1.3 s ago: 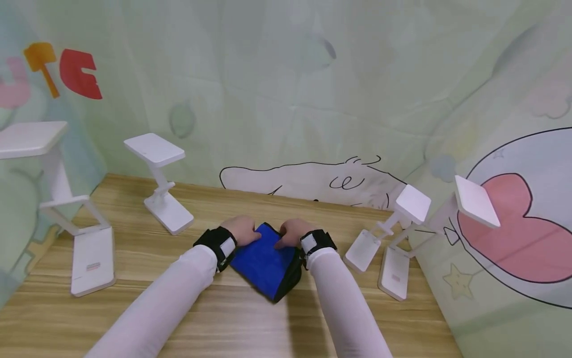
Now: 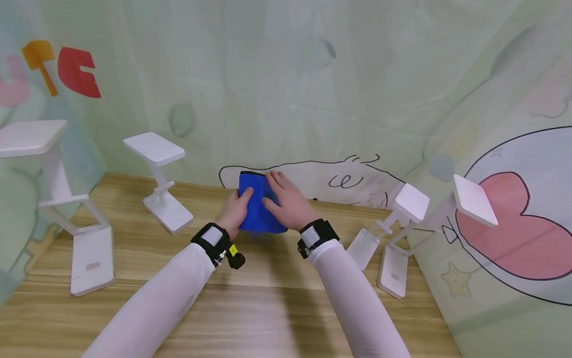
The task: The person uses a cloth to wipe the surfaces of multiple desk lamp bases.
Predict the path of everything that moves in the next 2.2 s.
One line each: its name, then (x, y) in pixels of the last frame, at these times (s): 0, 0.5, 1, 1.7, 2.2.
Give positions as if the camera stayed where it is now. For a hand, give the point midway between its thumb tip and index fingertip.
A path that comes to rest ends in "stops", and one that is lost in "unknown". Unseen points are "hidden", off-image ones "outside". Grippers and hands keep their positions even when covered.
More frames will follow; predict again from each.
blue cloth with black trim: (259, 204) (245, 195) (249, 202) (254, 200) hidden
left hand: (256, 188) (243, 187) (250, 190) (244, 200) unknown
right hand: (271, 187) (256, 205) (264, 202) (268, 199) unknown

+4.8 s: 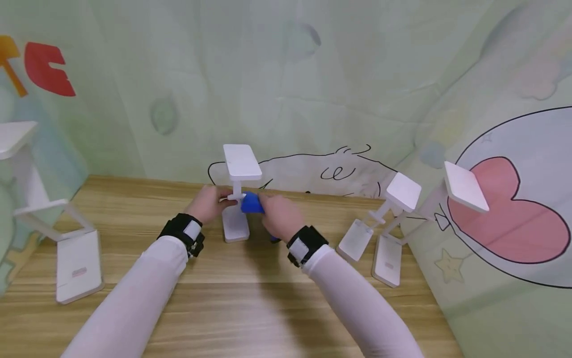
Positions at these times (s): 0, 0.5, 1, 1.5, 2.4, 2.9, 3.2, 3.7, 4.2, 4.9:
blue cloth with black trim: (254, 205) (233, 230) (231, 224) (238, 226) (237, 222) (236, 237) (231, 226) (244, 230) (232, 228) (238, 237)
right hand: (268, 205) (230, 242) (225, 233) (240, 231) (240, 226) (236, 243) (230, 232) (245, 234) (230, 233) (238, 240)

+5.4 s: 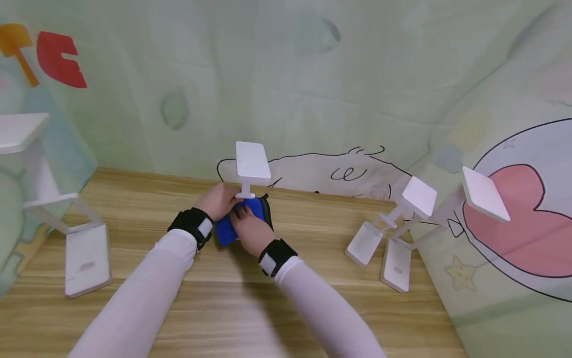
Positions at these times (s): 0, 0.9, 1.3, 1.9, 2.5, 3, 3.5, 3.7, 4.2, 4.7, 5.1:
blue cloth with black trim: (243, 218) (239, 227) (245, 223) (239, 237) (245, 221) (245, 229) (243, 220) (245, 221) (252, 228) (242, 223) hidden
right hand: (242, 221) (235, 230) (246, 222) (236, 238) (245, 221) (246, 234) (242, 221) (246, 220) (251, 231) (242, 227) unknown

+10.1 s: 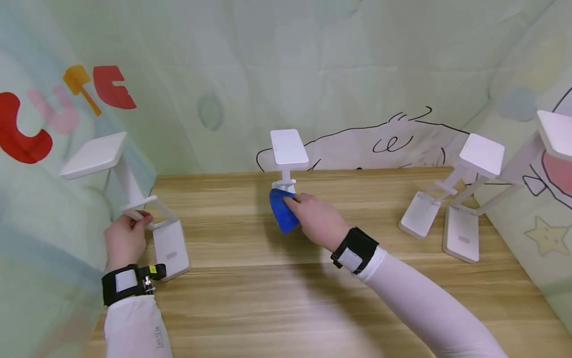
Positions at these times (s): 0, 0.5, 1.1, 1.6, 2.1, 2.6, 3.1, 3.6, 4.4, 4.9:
blue cloth with black trim: (285, 210) (283, 205) (267, 211) (250, 237) (248, 230) (248, 227) (246, 235) (252, 236) (247, 232) (243, 234)
large white folding desk lamp: (136, 198) (181, 184) (230, 171) stops
left hand: (157, 215) (195, 203) (237, 191) stops
right hand: (298, 208) (297, 206) (281, 211) (246, 242) (243, 238) (243, 233) (243, 242) (247, 244) (243, 239) (237, 242)

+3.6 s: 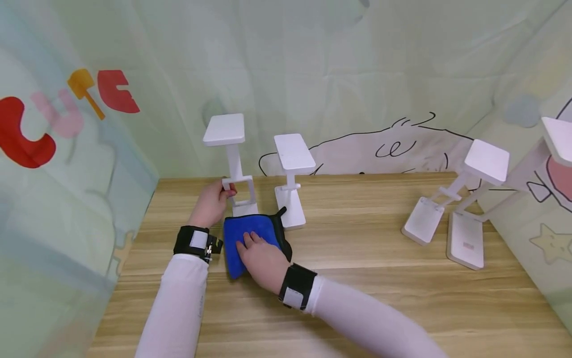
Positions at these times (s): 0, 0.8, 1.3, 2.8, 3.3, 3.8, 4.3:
blue cloth with black trim: (254, 241) (249, 236) (245, 238) (253, 242) (243, 232) (250, 237) (245, 230)
right hand: (249, 248) (245, 243) (239, 246) (249, 248) (237, 242) (247, 243) (240, 239)

